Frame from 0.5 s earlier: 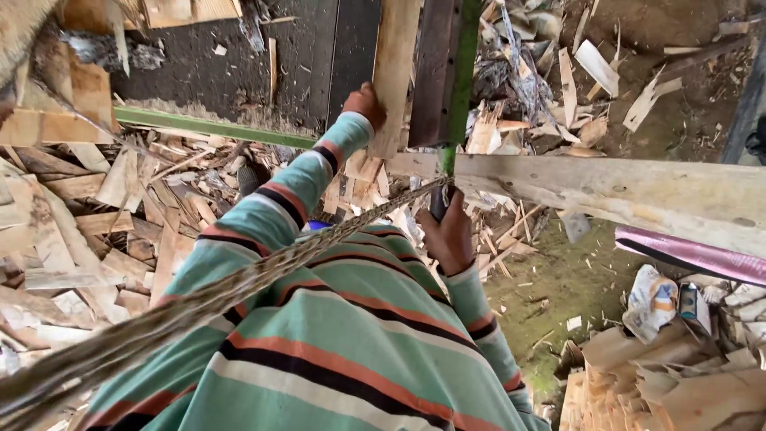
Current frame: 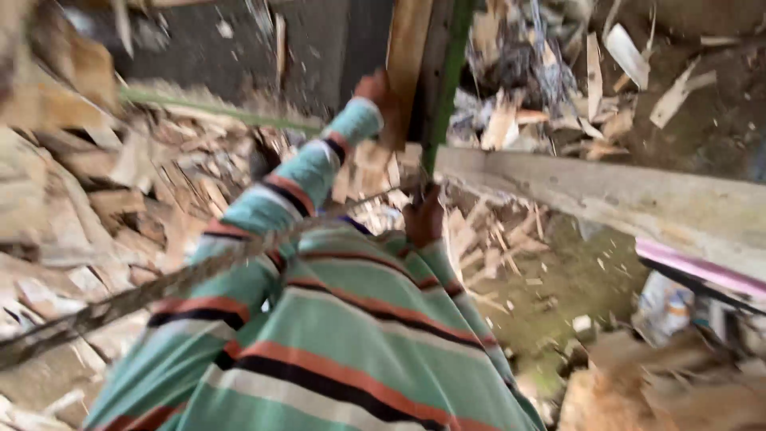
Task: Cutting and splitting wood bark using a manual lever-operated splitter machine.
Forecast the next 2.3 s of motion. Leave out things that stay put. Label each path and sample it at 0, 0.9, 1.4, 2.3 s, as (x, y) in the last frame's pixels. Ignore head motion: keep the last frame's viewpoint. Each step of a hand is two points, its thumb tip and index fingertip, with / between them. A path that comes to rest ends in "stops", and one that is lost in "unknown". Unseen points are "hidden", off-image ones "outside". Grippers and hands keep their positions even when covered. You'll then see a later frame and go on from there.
green splitter lever with blade: (440, 102) (458, 88) (457, 78) (457, 113)
long pale wood strip: (406, 57) (257, 56) (245, 62) (87, 55)
left hand: (393, 95)/(382, 82) (279, 144)/(278, 141) (232, 133)/(261, 132) (44, 87)/(57, 77)
right hand: (407, 198)/(425, 181) (426, 212)/(448, 200) (431, 214)/(452, 201) (427, 221)/(450, 208)

